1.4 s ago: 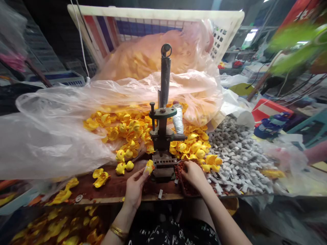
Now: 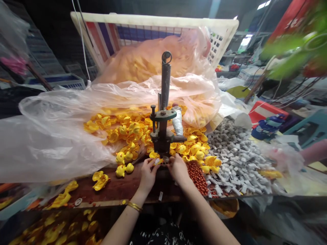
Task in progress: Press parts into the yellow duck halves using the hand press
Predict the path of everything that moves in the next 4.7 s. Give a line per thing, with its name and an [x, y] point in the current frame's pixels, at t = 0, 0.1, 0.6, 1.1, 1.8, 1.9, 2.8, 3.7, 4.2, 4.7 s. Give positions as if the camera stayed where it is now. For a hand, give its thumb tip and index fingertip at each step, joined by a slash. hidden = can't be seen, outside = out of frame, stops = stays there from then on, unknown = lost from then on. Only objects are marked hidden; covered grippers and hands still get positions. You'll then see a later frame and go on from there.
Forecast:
tape-wrapped press lever: [177, 121] [177, 121] [180, 114] [177, 121] stops
yellow plastic duck half: [124, 170] [124, 170] [124, 170] [124, 170] [126, 167] [128, 168] [152, 178] [154, 172] [153, 167] [154, 164]
small grey wind-up mechanism: [160, 196] [160, 196] [160, 196] [160, 196] [161, 196] [162, 195] hidden [153, 176] hidden hidden
left hand: [159, 162]/[159, 158] [160, 162]/[161, 157] [160, 162]/[163, 161] [163, 158]/[163, 158] [132, 167]/[132, 160] [135, 166]/[135, 161] [149, 167]/[153, 165] [159, 178]/[158, 172] [153, 170]/[152, 167] [154, 167]/[154, 166]
right hand: [169, 160]/[170, 161] [182, 146]/[180, 146] [185, 95]/[179, 103] [178, 104]/[176, 107] [162, 200]/[160, 195] [162, 198]/[160, 196] [157, 187]/[150, 186] [177, 173]/[171, 172] [192, 170]/[188, 171] [158, 171]/[154, 171]

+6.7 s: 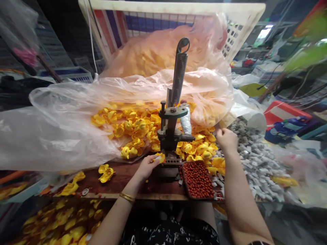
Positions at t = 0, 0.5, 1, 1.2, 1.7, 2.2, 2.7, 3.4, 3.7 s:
yellow plastic duck half: [106, 173] [106, 173] [127, 172] [154, 173] [156, 171] [155, 167] [136, 165] [157, 163] [157, 164]
small grey wind-up mechanism: hidden hidden [237, 155] [210, 151] [159, 168] [150, 168] [141, 167] [155, 165] [155, 166]
left hand: [162, 160]/[163, 158] [108, 181]/[103, 183] [131, 175]/[126, 168] [157, 179]/[156, 168] [158, 178]/[162, 172] [150, 180]/[156, 166] [142, 170]/[143, 163] [155, 166]/[155, 163] [156, 167]/[157, 163]
right hand: [213, 136]/[210, 138] [228, 164]/[221, 160] [237, 156]/[234, 156] [213, 152]/[211, 149] [162, 168]/[157, 163] [157, 175]/[151, 176] [158, 172]/[149, 165] [174, 174]/[171, 173] [164, 171]/[158, 169]

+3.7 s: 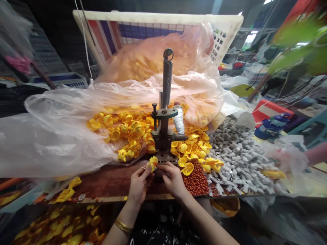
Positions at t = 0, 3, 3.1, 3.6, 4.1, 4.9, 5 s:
small grey wind-up mechanism: hidden [149, 165] [149, 165] [149, 165] [149, 165] [168, 178] [170, 181]

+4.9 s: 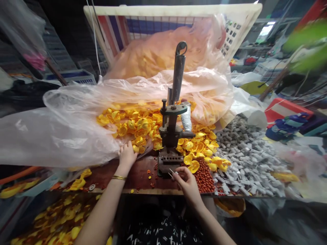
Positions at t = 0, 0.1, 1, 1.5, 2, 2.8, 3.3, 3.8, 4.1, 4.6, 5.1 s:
tape-wrapped press lever: [186, 117] [186, 117] [186, 117] [186, 117] [186, 117] [186, 117] [186, 117] [186, 117] [186, 117] [208, 122] [186, 116]
yellow plastic duck half: [134, 148] [132, 148] [158, 177] [159, 170] [161, 167] [163, 170] [161, 169] [159, 159] [166, 155] [167, 156] hidden
small grey wind-up mechanism: [173, 175] [175, 177] [164, 178] [158, 178] hidden hidden hidden [158, 161] [166, 156] hidden hidden
left hand: [137, 150]/[132, 141] [134, 150]/[130, 142] [156, 176]/[161, 166] [164, 181]/[163, 173] [161, 170]/[162, 169] [160, 171]/[162, 170] [159, 171]/[161, 169] [162, 164]/[162, 161] [168, 157]/[169, 153] [168, 156]/[169, 157] [127, 152]/[126, 148]
right hand: [175, 173]/[177, 172] [177, 175]/[179, 175] [160, 189]/[161, 177] [181, 178]/[179, 178] [176, 173]/[174, 174] [171, 174]/[167, 175] [169, 174]/[166, 175] [169, 165]/[168, 167] [190, 138]/[189, 142] [205, 108]/[198, 111] [224, 141]/[223, 142]

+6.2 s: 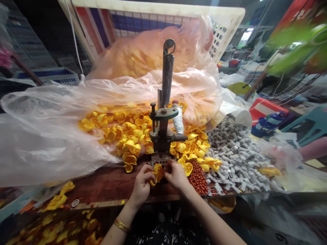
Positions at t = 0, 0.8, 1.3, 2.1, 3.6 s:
yellow plastic duck half: [156, 174] [153, 177] [150, 163] [155, 160] [151, 160]
small grey wind-up mechanism: [165, 165] [156, 167] [151, 168] hidden hidden
left hand: [148, 182]/[155, 182] [147, 179]/[149, 184] [154, 171]/[153, 164] [153, 166]/[153, 162] [154, 164]/[153, 160]
right hand: [165, 170]/[165, 170] [158, 178]/[157, 168] [175, 172]/[173, 173] [156, 168]/[159, 171] [157, 165]/[162, 164]

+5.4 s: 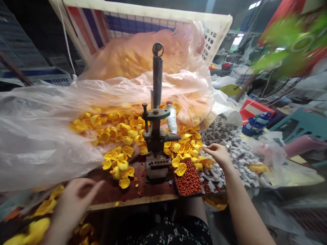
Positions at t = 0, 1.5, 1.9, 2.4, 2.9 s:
yellow plastic duck half: [126, 179] [155, 172] [143, 176] [145, 175] [149, 171]
small grey wind-up mechanism: [203, 148] hidden [142, 182] hidden hidden
right hand: [202, 148]/[206, 150] [157, 185]/[151, 180] [179, 161]/[178, 149] [184, 171]/[183, 174] [160, 175]/[158, 173]

